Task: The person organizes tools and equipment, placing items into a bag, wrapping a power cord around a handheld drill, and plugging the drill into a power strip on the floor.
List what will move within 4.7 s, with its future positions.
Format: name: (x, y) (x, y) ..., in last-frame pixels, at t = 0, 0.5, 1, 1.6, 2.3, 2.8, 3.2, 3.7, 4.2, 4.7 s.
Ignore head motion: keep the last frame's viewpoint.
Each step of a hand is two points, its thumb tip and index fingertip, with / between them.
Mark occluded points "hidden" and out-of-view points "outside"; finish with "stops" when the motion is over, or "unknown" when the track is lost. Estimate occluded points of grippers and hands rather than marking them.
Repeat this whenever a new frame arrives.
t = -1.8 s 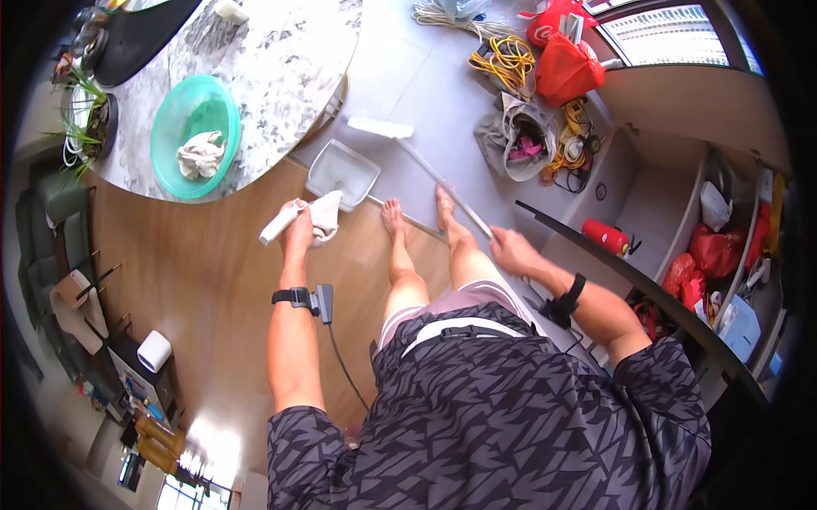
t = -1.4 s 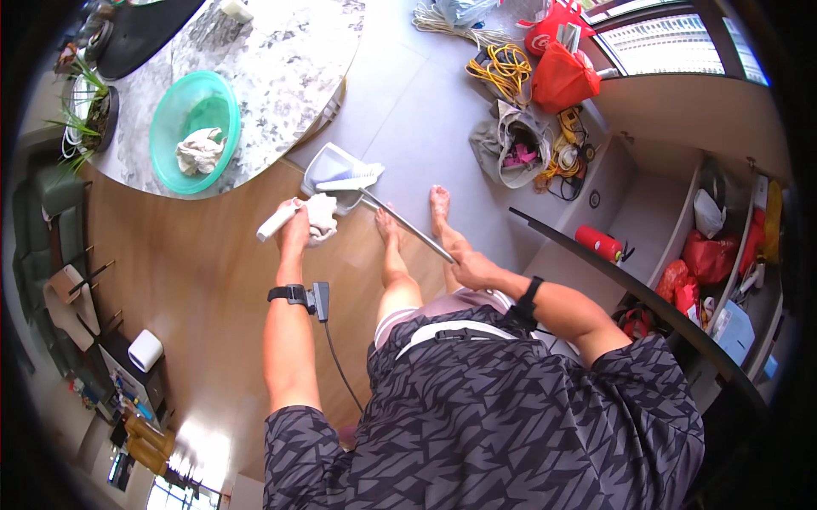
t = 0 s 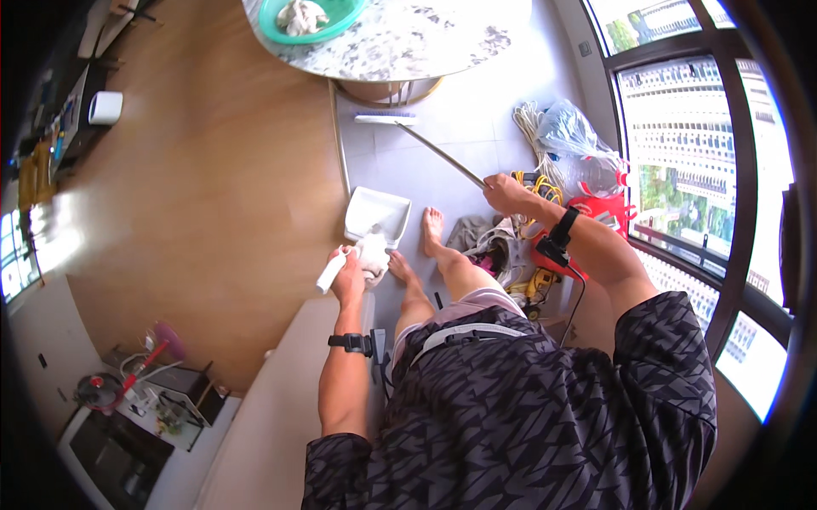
white long-handled broom: (437, 150) (420, 145) (433, 205) (444, 216) (437, 220) (432, 223) (441, 190) (445, 151) (406, 188) (426, 218)
white long-handled dustpan: (377, 219) (358, 204) (357, 204) (356, 206) (360, 225) (359, 221) (362, 220) stops
off-white cleaning rag: (371, 256) (370, 253) (367, 251) (372, 254) (376, 265) stops
left hand: (351, 249)/(347, 249) (353, 240)/(351, 243) (347, 238)/(346, 239) (353, 245)/(353, 248) (358, 260)/(357, 264) (358, 259)/(357, 263) (357, 258)/(355, 261) (359, 262)/(356, 262) stops
right hand: (485, 193)/(488, 200) (467, 185)/(468, 188) (510, 253)/(512, 253) (521, 261)/(525, 259) (518, 260)/(521, 259) (500, 256)/(506, 254) (499, 251)/(501, 244) (489, 213)/(493, 203) (479, 226)/(480, 219) (480, 253)/(484, 256)

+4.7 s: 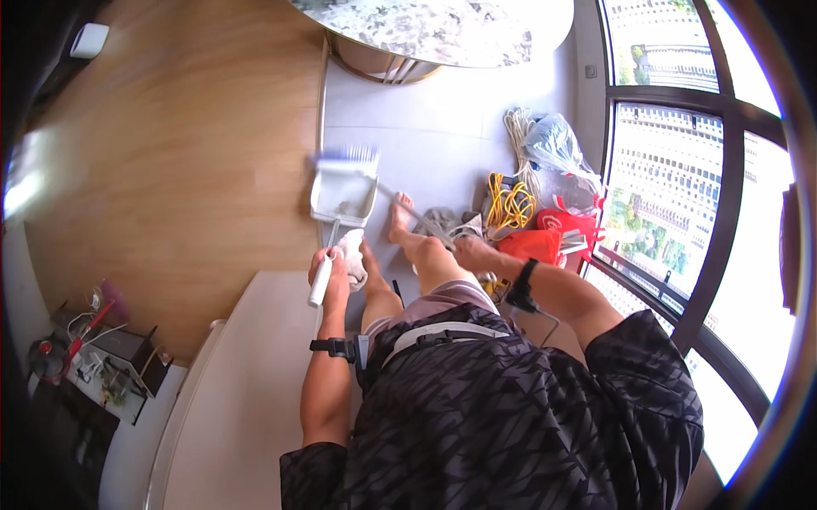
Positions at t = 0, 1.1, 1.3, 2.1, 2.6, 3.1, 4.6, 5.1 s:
white long-handled broom: (406, 208) (428, 200) (444, 166) (359, 157) (377, 174) (353, 173) (441, 158) (364, 190)
white long-handled dustpan: (343, 198) (336, 212) (333, 213) (382, 240) (401, 249) (424, 231) (433, 234) (438, 230)
off-white cleaning rag: (352, 259) (339, 265) (321, 283) (424, 290) (448, 273) (469, 233) (471, 218) (487, 211)
left hand: (335, 249)/(331, 250) (319, 253)/(316, 255) (303, 274)/(298, 275) (407, 315)/(407, 315) (437, 292)/(440, 289) (467, 253)/(467, 253) (456, 233)/(458, 232) (474, 228)/(475, 226)
right hand: (457, 253)/(460, 256) (489, 259)/(494, 265) (514, 227)/(518, 236) (427, 147)/(424, 141) (437, 135)/(438, 129) (410, 117)/(403, 118) (471, 114)/(472, 110) (400, 135)/(396, 127)

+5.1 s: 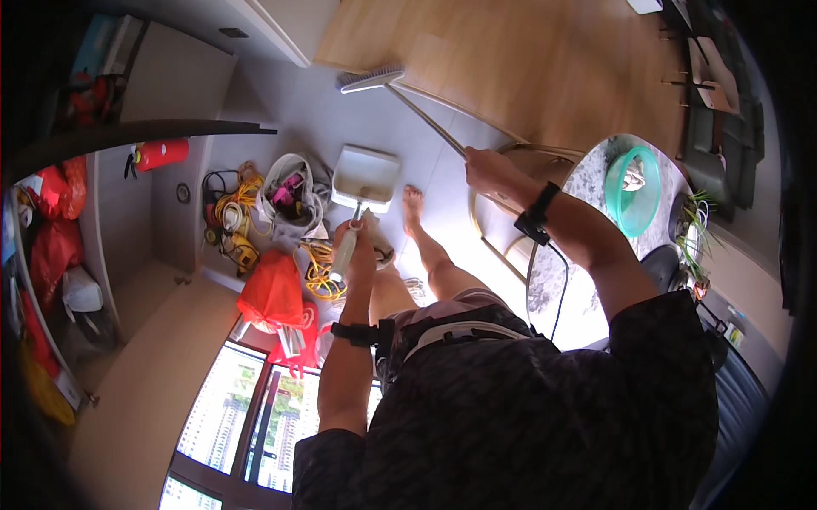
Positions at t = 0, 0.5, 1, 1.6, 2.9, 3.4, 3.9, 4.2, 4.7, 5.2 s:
white long-handled broom: (426, 119) (445, 180) (436, 206) (406, 156) (424, 164) (426, 225) (425, 225) (424, 235) (441, 263) (457, 293)
white long-handled dustpan: (365, 181) (364, 191) (362, 192) (361, 189) (358, 232) (369, 264) (373, 283) (394, 295) (397, 310) (390, 325)
off-white cleaning rag: (377, 240) (376, 237) (379, 240) (375, 246) (402, 276) (428, 299) (440, 311) (447, 318) (445, 322) (439, 348)
left hand: (361, 222)/(358, 224) (362, 225)/(360, 228) (365, 224)/(362, 226) (360, 235)/(357, 237) (387, 258)/(382, 257) (417, 282)/(401, 276) (426, 296)/(413, 291) (434, 307)/(424, 305) (427, 316)/(425, 314) (430, 345)/(419, 337)
right hand: (473, 169)/(477, 168) (508, 223)/(510, 232) (490, 242)/(492, 251) (457, 194)/(462, 199) (477, 201)/(481, 205) (483, 252)/(488, 257) (492, 249)/(493, 247) (485, 245)/(491, 246) (491, 266)/(497, 260) (542, 312)/(540, 311)

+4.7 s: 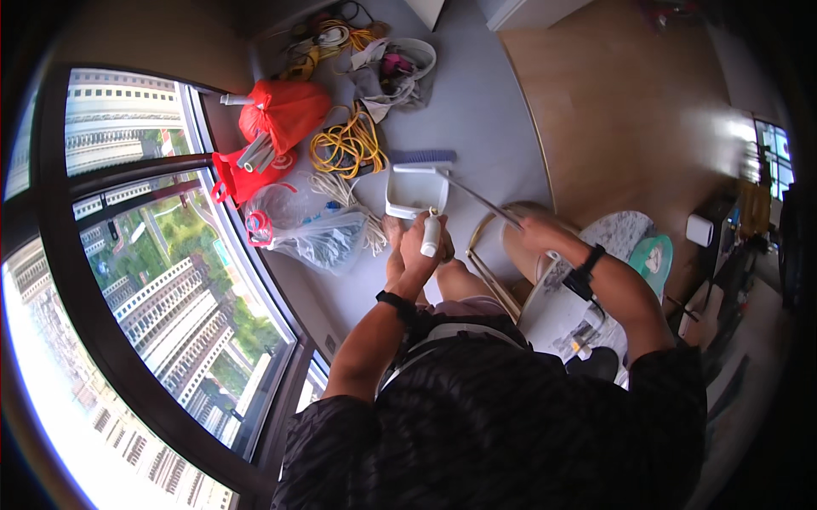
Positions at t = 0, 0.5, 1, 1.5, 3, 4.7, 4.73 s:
white long-handled broom: (480, 199) (498, 213) (545, 218) (497, 222) (349, 384) (322, 402) (317, 401)
white long-handled dustpan: (417, 193) (417, 181) (419, 113) (389, 97) (355, 342) (371, 358) (371, 358)
off-white cleaning rag: (446, 245) (425, 259) (366, 270) (358, 263) (383, 413) (380, 426) (378, 427)
left hand: (440, 221)/(433, 223) (422, 247)/(418, 230) (356, 261)/(355, 255) (345, 261)/(341, 254) (369, 415)/(369, 412) (378, 436)/(372, 424) (376, 437)/(370, 426)
right hand: (521, 234)/(524, 237) (559, 287)/(552, 291) (564, 285)/(561, 289) (541, 284)/(535, 287) (413, 371)/(403, 344) (315, 413)/(320, 407) (326, 410)/(330, 403)

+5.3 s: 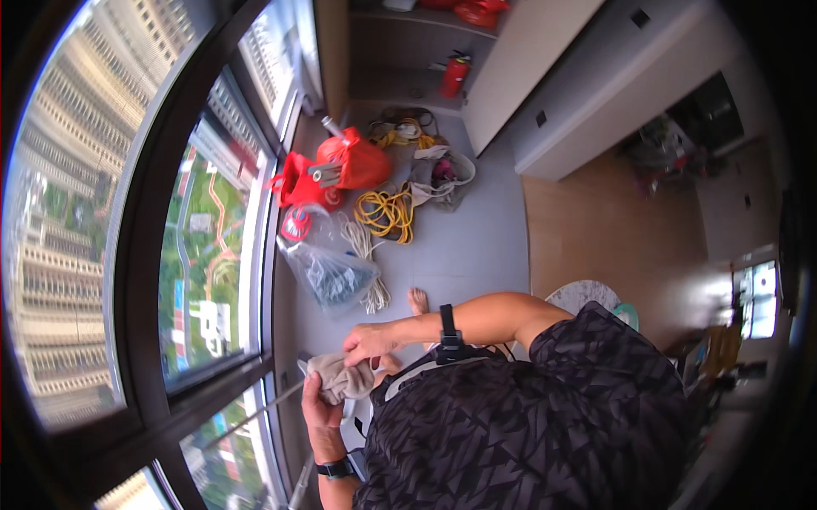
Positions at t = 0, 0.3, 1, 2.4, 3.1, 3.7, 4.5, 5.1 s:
off-white cleaning rag: (342, 377) (387, 308) (358, 239) (520, 155) (498, 146) (465, 161) (496, 150) (535, 93)
gray canvas tool bag: (442, 176) (442, 176) (442, 176) (442, 176) (442, 176) (436, 187) (464, 169) (500, 142)
left hand: (310, 373)/(324, 357) (351, 302)/(357, 294) (348, 214)/(352, 219) (472, 156)/(469, 160) (504, 227)/(499, 234) (514, 226)/(499, 233) (504, 220)/(492, 231) (507, 187)/(494, 199)
right hand: (346, 367)/(352, 370) (403, 303)/(401, 306) (517, 238)/(514, 244) (517, 151)/(511, 157) (492, 145)/(492, 148) (459, 163)/(455, 154) (485, 148)/(486, 150) (517, 88)/(518, 91)

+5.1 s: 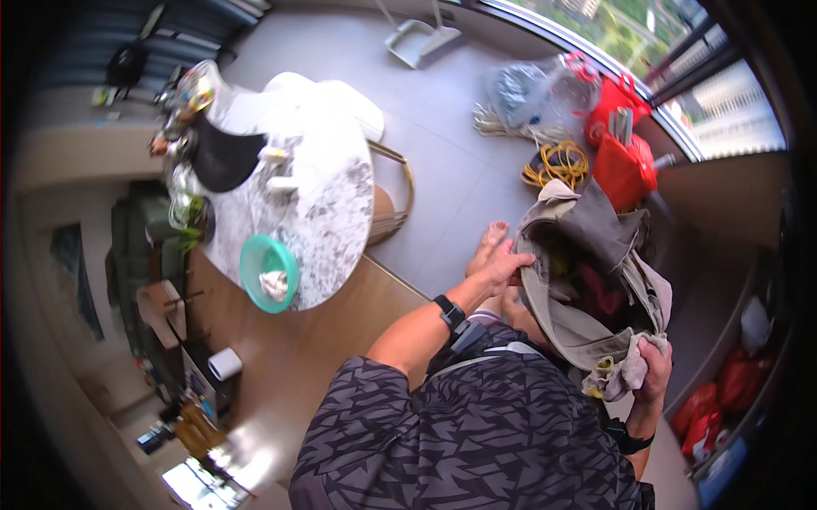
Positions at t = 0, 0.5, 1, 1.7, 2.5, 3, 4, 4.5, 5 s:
off-white cleaning rag: (628, 367) (644, 304) (390, 199) (387, 181) (396, 220) (392, 216) (299, 165) (299, 116) (202, 113)
gray canvas tool bag: (591, 278) (503, 227) (326, 208) (353, 203) (362, 213) (365, 214) (324, 206) (319, 191) (324, 188)
small white bottle: (282, 185) (282, 185) (282, 185) (282, 185) (282, 185) (286, 181) (257, 215) (260, 241) (255, 252)
small white bottle with yellow label: (272, 156) (272, 156) (272, 156) (272, 156) (272, 156) (272, 156) (246, 213) (248, 242) (243, 252)
left hand: (532, 258)/(526, 244) (378, 272)/(371, 239) (253, 273)/(247, 254) (289, 309)/(300, 312) (290, 203)/(285, 191) (307, 193)/(300, 174) (286, 215)/(273, 209) (289, 243)/(274, 236) (283, 255)/(269, 251)
right hand: (649, 337)/(643, 339) (659, 248)/(659, 232) (369, 147)/(373, 147) (371, 166)/(382, 173) (380, 212)/(399, 212) (379, 208)/(395, 206) (287, 162)/(300, 159) (281, 110)/(290, 109) (200, 112)/(199, 71)

